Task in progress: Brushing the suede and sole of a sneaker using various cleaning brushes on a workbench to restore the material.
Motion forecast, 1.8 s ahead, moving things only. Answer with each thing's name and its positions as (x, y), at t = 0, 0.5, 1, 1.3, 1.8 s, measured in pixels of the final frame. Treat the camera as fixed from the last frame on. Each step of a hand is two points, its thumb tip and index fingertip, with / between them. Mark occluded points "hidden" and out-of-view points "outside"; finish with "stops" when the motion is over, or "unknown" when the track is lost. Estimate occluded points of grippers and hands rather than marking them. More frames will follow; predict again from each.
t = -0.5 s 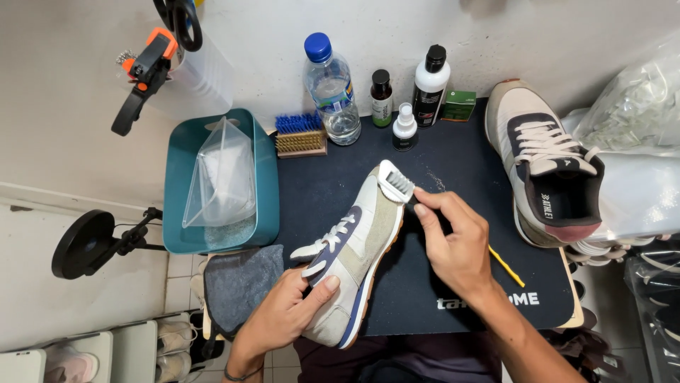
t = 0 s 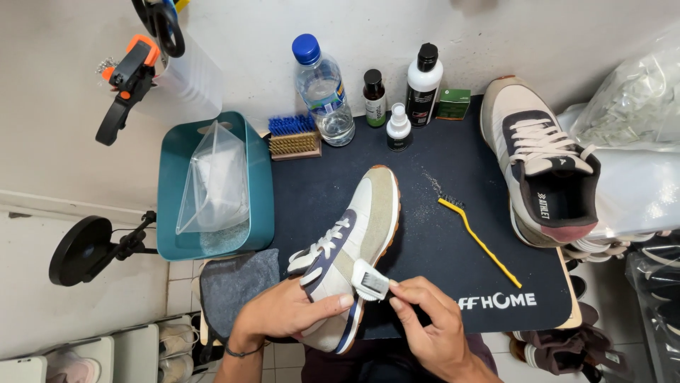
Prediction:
beige and white sneaker with navy trim: (348, 259) (350, 256) (348, 256) (342, 249) (346, 232)
small white suede brush: (372, 282) (388, 167) (372, 257) (391, 196) (375, 192)
left hand: (348, 299)/(313, 319) (342, 277)/(360, 270) (335, 259)/(340, 296) (333, 255)/(348, 272) (350, 218)/(363, 242)
right hand: (393, 299)/(390, 291) (411, 192)/(406, 179) (391, 280)/(390, 268) (415, 216)/(412, 204) (396, 216)/(392, 203)

